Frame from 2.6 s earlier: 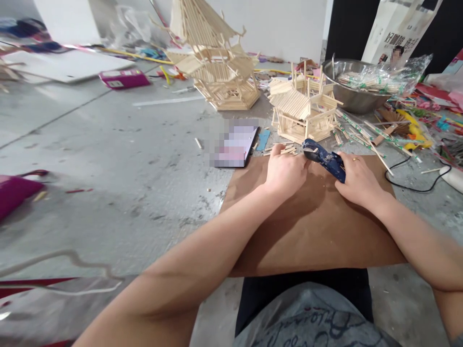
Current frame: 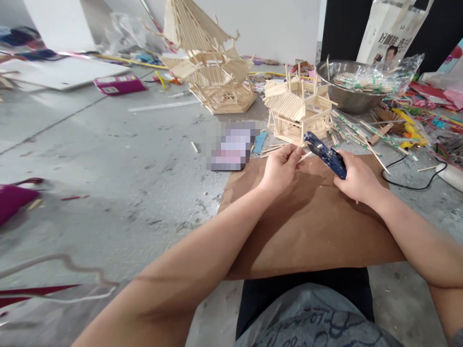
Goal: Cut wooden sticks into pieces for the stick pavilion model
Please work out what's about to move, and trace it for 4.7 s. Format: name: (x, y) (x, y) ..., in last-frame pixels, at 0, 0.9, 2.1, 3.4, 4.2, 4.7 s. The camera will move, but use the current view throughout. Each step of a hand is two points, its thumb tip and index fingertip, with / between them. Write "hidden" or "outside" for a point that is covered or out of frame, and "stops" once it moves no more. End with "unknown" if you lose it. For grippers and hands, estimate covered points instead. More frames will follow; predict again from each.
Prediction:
short wooden stick: (305, 156) (309, 158) (310, 156) (317, 157) (314, 160) (313, 160)
left hand: (303, 149)/(303, 159) (310, 161)/(307, 164) (315, 158)/(312, 166) (320, 160)/(311, 171) stops
right hand: (336, 176)/(334, 155) (338, 177)/(335, 158) (338, 180)/(327, 149) (336, 180)/(326, 145) (338, 177)/(328, 151) (337, 178)/(326, 152)

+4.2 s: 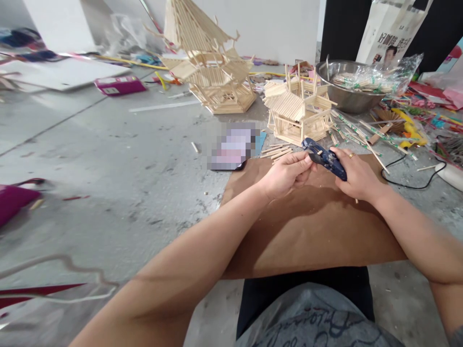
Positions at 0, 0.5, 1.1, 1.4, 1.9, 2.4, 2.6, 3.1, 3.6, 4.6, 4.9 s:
left hand: (317, 160)/(312, 171) (317, 160)/(310, 171) (316, 159)/(312, 170) (316, 159)/(316, 168) (316, 160)/(305, 172) (315, 158)/(313, 169) (315, 157)/(313, 166) (315, 155)/(311, 166) (316, 154)/(313, 161) (318, 155)/(309, 166) (317, 158)/(311, 168)
right hand: (338, 177)/(328, 151) (337, 178)/(326, 152) (337, 179)/(326, 155) (338, 177)/(328, 151) (338, 178)/(328, 153) (338, 177)/(330, 157) (337, 177)/(330, 160) (336, 176)/(332, 162) (336, 178)/(330, 158) (338, 180)/(325, 152) (337, 179)/(324, 154)

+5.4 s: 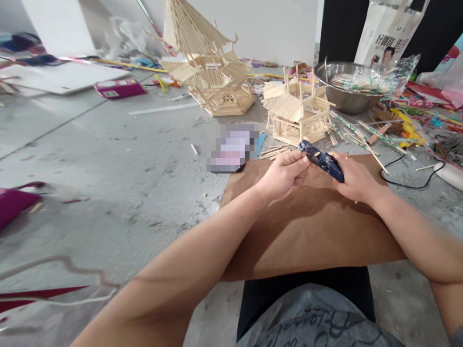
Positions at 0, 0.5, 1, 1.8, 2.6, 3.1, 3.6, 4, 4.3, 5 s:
blue pipe cutter: (323, 161) (323, 160) (321, 160) (320, 159) (345, 139) (334, 161) stops
short wooden stick: (310, 160) (310, 159) (308, 158) (308, 156) (304, 157) (302, 154) (304, 161) (305, 162) (313, 170) (321, 176)
long wooden stick: (375, 157) (375, 157) (375, 157) (375, 157) hidden hidden (371, 149) (370, 120) (345, 142) (335, 144)
left hand: (314, 159)/(311, 168) (316, 159)/(310, 168) (313, 155)/(307, 164) (310, 152)/(307, 162) (309, 161)/(310, 161) (305, 156)/(303, 163) (308, 160)/(303, 170) (310, 161)/(306, 171) (317, 170)/(318, 174) (322, 178)/(325, 179)
right hand: (337, 179)/(326, 157) (336, 179)/(328, 161) (333, 178)/(330, 165) (329, 176)/(331, 174) (345, 157)/(353, 143) (332, 169)/(339, 151) (378, 161)/(375, 158) (374, 147)/(371, 142) (328, 167)/(329, 167) (325, 171)/(323, 171)

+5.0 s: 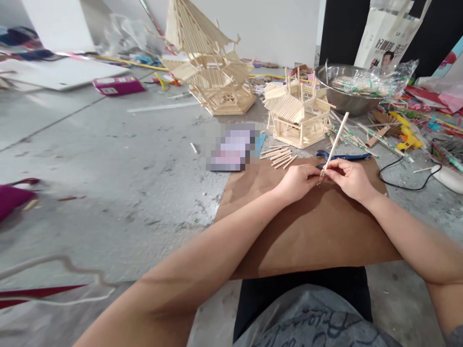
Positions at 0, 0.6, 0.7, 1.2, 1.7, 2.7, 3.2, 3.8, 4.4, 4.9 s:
short wooden stick: (320, 176) (320, 176) (320, 176) (319, 175) (320, 177) (319, 178) (321, 175) (319, 174) (309, 168) (306, 165)
long wooden stick: (335, 146) (330, 146) (329, 146) (328, 149) (326, 147) (326, 146) (333, 145) (328, 147) (310, 131) (304, 123)
left hand: (321, 179)/(325, 180) (321, 180)/(322, 181) (320, 179)/(322, 181) (320, 179)/(318, 185) (321, 180)/(320, 185) (322, 182)/(320, 188) (320, 182)/(317, 190) (322, 184)/(320, 189) (316, 167)/(317, 175) (314, 162)/(314, 169)
right hand: (325, 172)/(323, 172) (323, 173)/(320, 172) (323, 173)/(319, 170) (321, 175)/(318, 177) (322, 173)/(317, 174) (321, 174)/(316, 176) (320, 177)/(320, 181) (320, 176)/(318, 180) (335, 175)/(347, 169) (342, 170)/(349, 178)

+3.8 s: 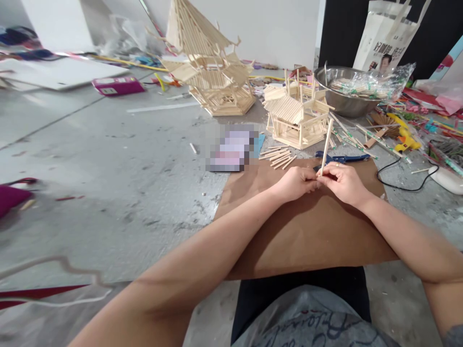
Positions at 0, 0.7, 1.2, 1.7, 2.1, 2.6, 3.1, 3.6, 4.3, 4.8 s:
blue pipe cutter: (335, 160) (336, 168) (334, 163) (336, 154) (348, 144) (345, 148) (344, 145) (323, 162) stops
short wooden stick: (318, 174) (308, 169) (305, 166) (308, 167) (311, 168) (315, 176) (306, 164) (301, 161) hidden hidden
long wooden stick: (326, 148) (309, 132) (303, 124) (305, 123) (307, 122) (323, 136) (308, 124) (324, 125) (332, 132) (333, 132)
left hand: (321, 185)/(319, 190) (315, 168)/(316, 176) (313, 163)/(313, 170) unknown
right hand: (319, 177)/(317, 181) (334, 175)/(345, 170) (340, 171)/(348, 179) (340, 173)/(352, 176) (365, 163)/(367, 172) (345, 169)/(331, 163) (342, 168)/(342, 147) (334, 182)/(331, 158) (332, 183)/(330, 162) (334, 182)/(331, 163)

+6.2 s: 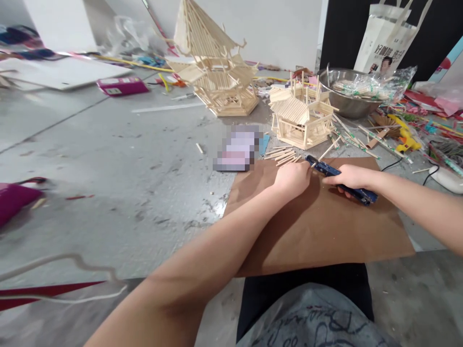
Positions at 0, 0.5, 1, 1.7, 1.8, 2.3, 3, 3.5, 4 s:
blue pipe cutter: (332, 173) (330, 175) (332, 172) (327, 159) (324, 155) (322, 157) (323, 159) stops
long wooden stick: (326, 152) (324, 153) (327, 150) (326, 131) (328, 128) (341, 124) (347, 124) (346, 128) (340, 126)
left hand: (310, 170)/(307, 174) (309, 172)/(305, 176) (311, 165)/(307, 167) (295, 157)/(299, 153) (301, 157)/(304, 154) (314, 153)/(314, 160) (320, 157)/(311, 167) (315, 163)/(310, 170) (314, 160)/(308, 168)
right hand: (322, 180)/(337, 189) (333, 187)/(338, 191) (334, 188)/(335, 189) (333, 173)/(334, 167) (332, 172)/(333, 163) (330, 175)/(327, 159) (332, 174)/(327, 154) (332, 176)/(326, 159) (329, 176)/(328, 167)

